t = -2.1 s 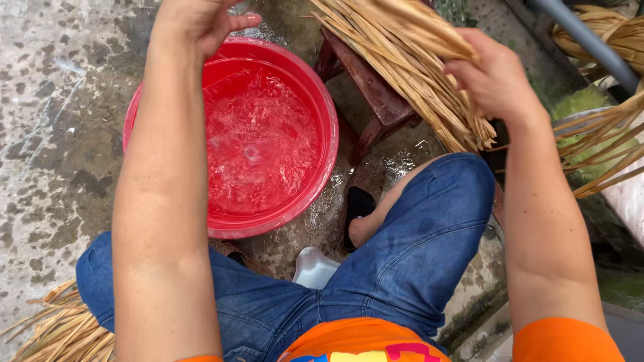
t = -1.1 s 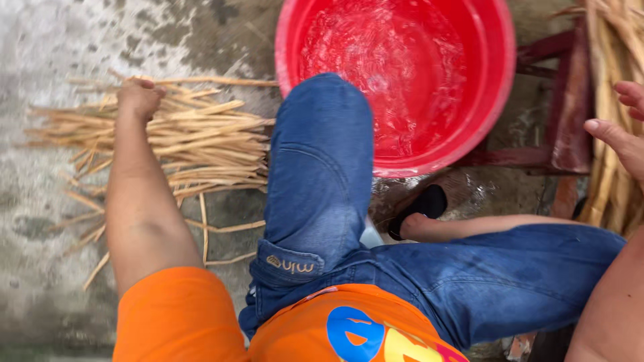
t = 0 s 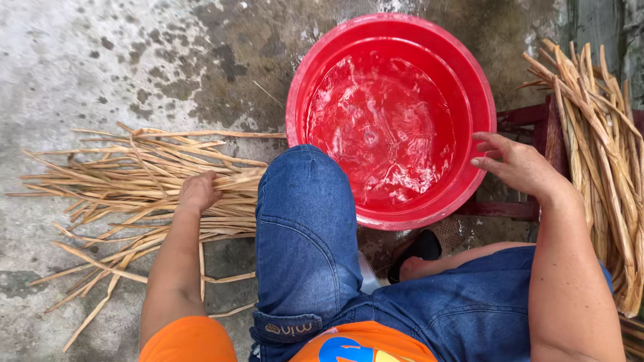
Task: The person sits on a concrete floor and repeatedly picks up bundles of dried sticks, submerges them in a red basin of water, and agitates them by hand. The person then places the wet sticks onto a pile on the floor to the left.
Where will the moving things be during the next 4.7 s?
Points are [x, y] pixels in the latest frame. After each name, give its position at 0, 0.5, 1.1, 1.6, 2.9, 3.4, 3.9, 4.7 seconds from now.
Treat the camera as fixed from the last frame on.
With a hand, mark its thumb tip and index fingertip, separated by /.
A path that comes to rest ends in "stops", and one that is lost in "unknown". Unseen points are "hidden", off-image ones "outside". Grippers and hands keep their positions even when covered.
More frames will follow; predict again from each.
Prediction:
bundle of dried tan stalks: [186, 186] [165, 114] [448, 80] [321, 108] [315, 119] [371, 58] [262, 36] [416, 138]
left hand: [224, 191]/[218, 176] [180, 137]/[167, 133] [411, 86]/[430, 74] [328, 108]/[334, 59] [302, 128]/[297, 123] [396, 66]/[390, 46] outside [380, 74]/[354, 85]
right hand: [476, 162]/[477, 136] [479, 168]/[478, 137] [498, 172]/[501, 145] [445, 178]/[448, 151] [349, 137]/[344, 142] [355, 128]/[376, 107] [346, 179]/[350, 163] [398, 139]/[403, 127]

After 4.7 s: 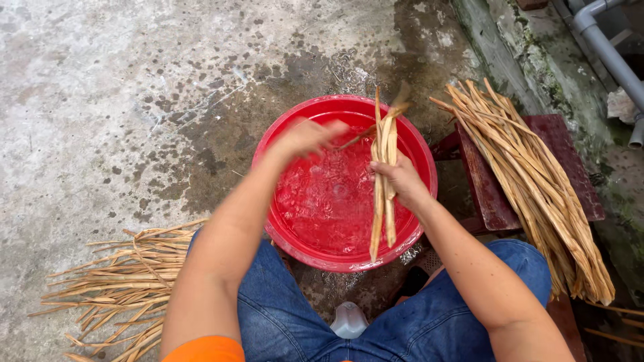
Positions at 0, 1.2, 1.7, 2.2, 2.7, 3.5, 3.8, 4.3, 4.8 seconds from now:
bundle of dried tan stalks: [383, 161] [340, 94] [355, 103] [371, 115] [386, 137] [415, 140] [376, 143] [427, 157] [360, 158]
left hand: [341, 125]/[330, 138] [373, 99]/[365, 89] [374, 101]/[371, 93] [391, 129]/[392, 124] [392, 157]/[393, 155] [355, 203]/[365, 167] [381, 185]/[375, 192] [370, 218]/[375, 204] [374, 183]/[369, 199]
right hand: [370, 164]/[373, 157] [399, 127]/[390, 119] [370, 143]/[364, 138] [369, 145]/[368, 136] [379, 139]/[371, 138] [483, 82]/[455, 84] [373, 127]/[365, 127] [511, 78]/[485, 81] [354, 156]/[352, 148]

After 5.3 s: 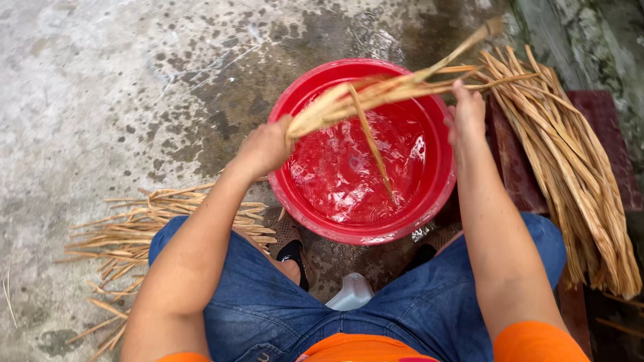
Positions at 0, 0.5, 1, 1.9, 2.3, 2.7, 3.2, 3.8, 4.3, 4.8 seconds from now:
bundle of dried tan stalks: [372, 96] [369, 129] [384, 135] [401, 133] [367, 101] [373, 137] [389, 163] [381, 187] [334, 140] [336, 151]
left hand: [297, 139]/[295, 133] [363, 174]/[359, 166] [315, 168]/[316, 161] [376, 194]/[367, 180] [312, 144]/[320, 139] [361, 194]/[356, 181] [330, 221]/[335, 209] [327, 243]/[331, 226] [293, 169]/[295, 161] [327, 201]/[324, 191]
right hand: [455, 80]/[463, 82] [354, 131]/[353, 123] [471, 71]/[459, 76] [423, 92]/[415, 89] [477, 76]/[433, 80] [367, 105]/[359, 104] [473, 99]/[444, 94] [440, 122]/[428, 120] [372, 163]/[384, 157] [339, 180]/[356, 166]

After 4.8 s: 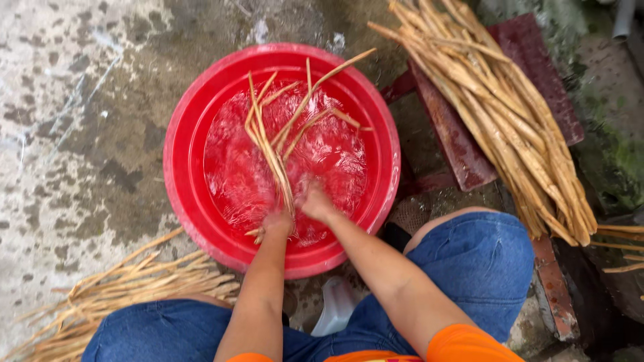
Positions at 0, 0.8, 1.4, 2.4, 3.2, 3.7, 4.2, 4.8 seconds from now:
bundle of dried tan stalks: [277, 156] [298, 143] [321, 162] [544, 101] hidden hidden hidden hidden
bundle of dried tan stalks: hidden hidden hidden hidden hidden hidden [148, 299] [129, 301]
left hand: [289, 215]/[281, 203] [324, 138]/[326, 125] [363, 156]/[370, 160] [506, 58]/[483, 57] [95, 189]/[88, 187] [168, 312]/[135, 299] [189, 274]/[182, 261] [145, 301]/[128, 298]
right hand: [293, 196]/[305, 171] [365, 144]/[354, 140] [346, 167]/[366, 138] [569, 171]/[583, 160] [546, 136]/[585, 99] unknown

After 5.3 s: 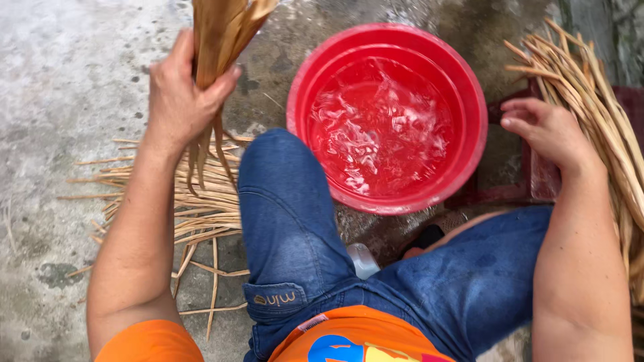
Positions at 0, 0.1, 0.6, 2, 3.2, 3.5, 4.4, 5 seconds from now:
bundle of dried tan stalks: [211, 65] [263, 42] [357, 102] [367, 122] [355, 87] [420, 54] [427, 71] [408, 64]
left hand: [235, 70]/[213, 39] [273, 66]/[261, 26] [351, 120]/[364, 73] [377, 111]/[353, 127] outside outside [444, 79]/[441, 83] [424, 90]/[426, 89]
right hand: [504, 123]/[505, 107] [506, 125]/[506, 109] [503, 143]/[507, 124] [405, 132]/[402, 135] [425, 171]/[428, 161] [444, 132]/[445, 132] [474, 66]/[429, 69] [447, 75]/[425, 75]

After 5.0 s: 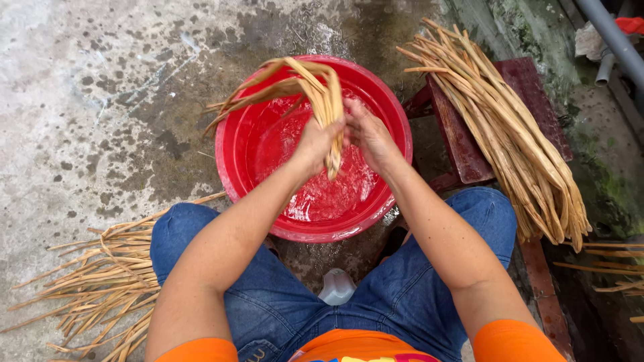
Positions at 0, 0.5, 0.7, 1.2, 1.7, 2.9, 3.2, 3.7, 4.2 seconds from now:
bundle of dried tan stalks: [322, 101] [390, 116] [380, 106] [369, 104] [324, 107] [382, 110] [320, 127] [329, 118] [315, 127]
left hand: [343, 119]/[345, 117] [372, 195]/[374, 178] [332, 175]/[339, 155] [363, 172]/[350, 173] [332, 135]/[337, 141] [349, 193]/[353, 178] [334, 144]/[332, 168] [334, 151]/[339, 164] [323, 145]/[329, 166]
right hand: [356, 104]/[340, 105] [391, 82]/[385, 86] [436, 61]/[395, 60] [370, 76]/[365, 74] [316, 117]/[311, 115] [405, 63]/[380, 60] [310, 124]/[298, 124] [356, 97]/[323, 102] [310, 138]/[302, 134]

